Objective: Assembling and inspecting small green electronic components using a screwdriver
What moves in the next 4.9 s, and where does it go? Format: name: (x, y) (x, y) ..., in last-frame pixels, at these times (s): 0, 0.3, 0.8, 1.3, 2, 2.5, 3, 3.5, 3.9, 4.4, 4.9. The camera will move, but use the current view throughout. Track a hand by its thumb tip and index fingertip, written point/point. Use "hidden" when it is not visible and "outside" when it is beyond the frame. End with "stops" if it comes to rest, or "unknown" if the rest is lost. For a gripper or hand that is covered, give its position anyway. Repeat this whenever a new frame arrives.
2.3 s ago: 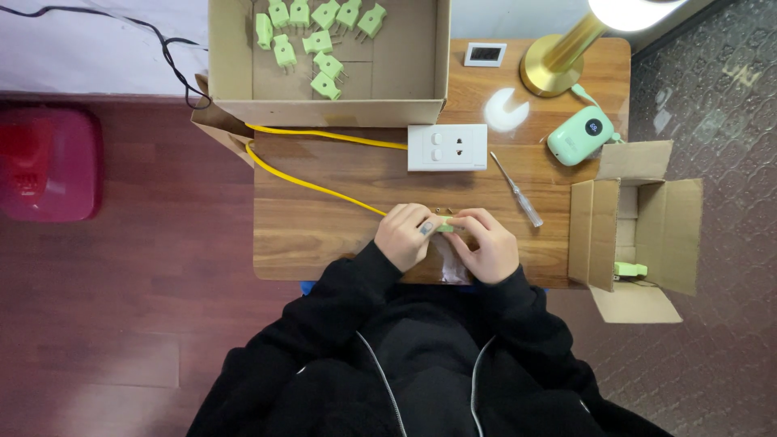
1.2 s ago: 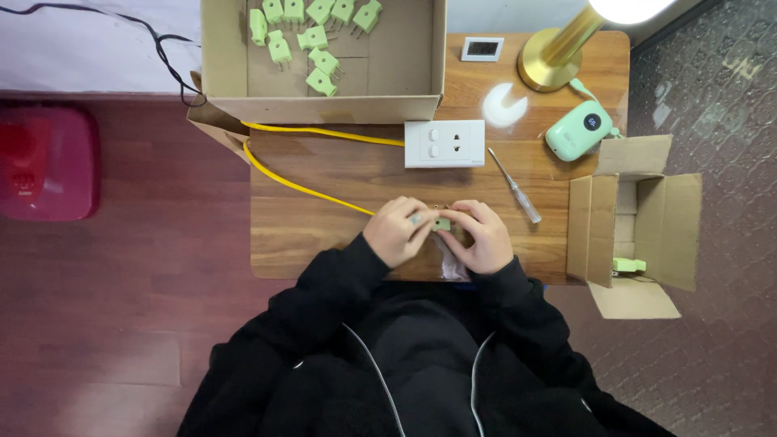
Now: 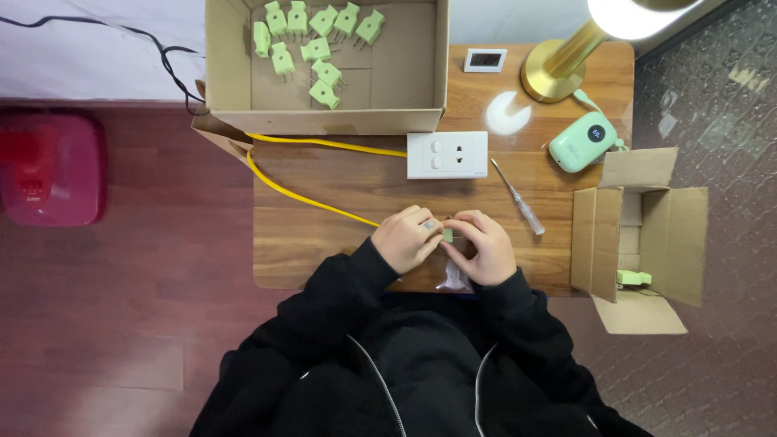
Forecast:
green two-pin plug: (446, 233) (443, 234) (446, 235) (440, 233) (441, 235) (449, 246) (435, 208) stops
yellow cable: (306, 200) (306, 200) (308, 202) (307, 202) (305, 201) (305, 201) (301, 216) stops
left hand: (441, 237)/(435, 233) (438, 241)/(433, 233) (439, 244)/(435, 237) (431, 243)/(436, 237) (433, 241)/(434, 240) (441, 253)/(444, 243) (437, 217)/(435, 208) stops
right hand: (442, 242)/(444, 226) (442, 240)/(442, 226) (442, 242)/(443, 226) (444, 242)/(446, 227) (443, 246)/(442, 226) (451, 258)/(441, 234) (454, 220)/(452, 218) (451, 216)/(451, 219) (453, 217)/(452, 220) (442, 213)/(441, 217) (458, 213)/(458, 208)

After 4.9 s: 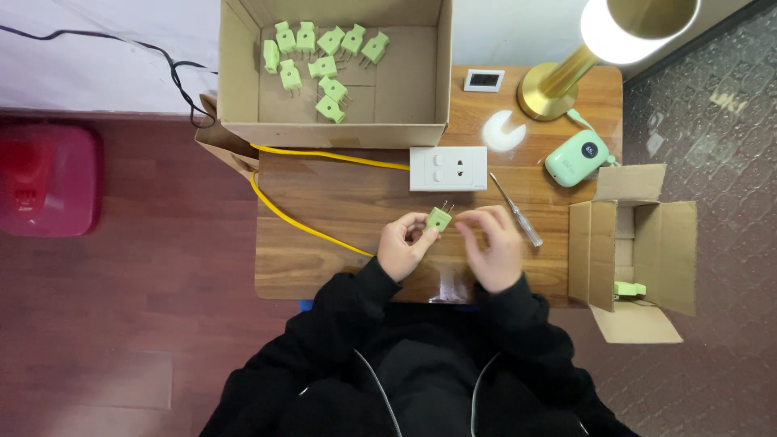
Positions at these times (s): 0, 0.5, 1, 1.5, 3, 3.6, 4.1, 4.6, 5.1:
clear-handled screwdriver: (515, 210) (515, 212) (511, 239) (473, 252) (471, 246) stops
right hand: (459, 223)/(459, 218) (521, 231)/(533, 229) (523, 257)/(525, 248) (485, 265)/(482, 258) (482, 258)/(484, 253) (478, 252)/(477, 241) (479, 259)/(477, 243) (482, 255)/(474, 236) (482, 249)/(474, 229)

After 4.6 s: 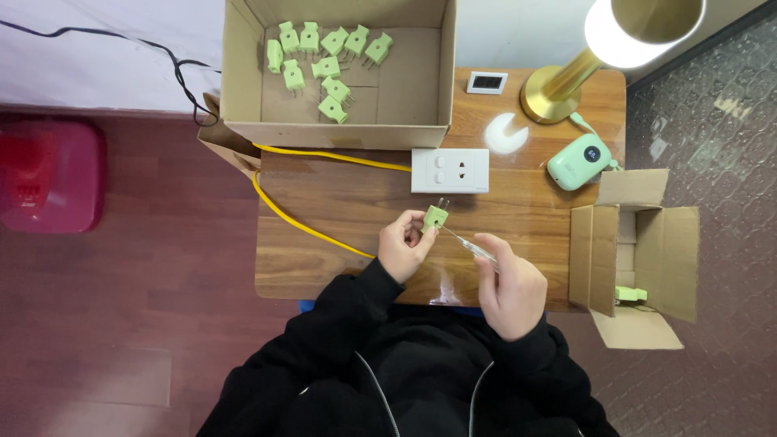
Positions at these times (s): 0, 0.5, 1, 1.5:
right hand: (483, 258)/(475, 238) (483, 252)/(475, 232) (485, 253)/(479, 243) (478, 260)/(487, 256)

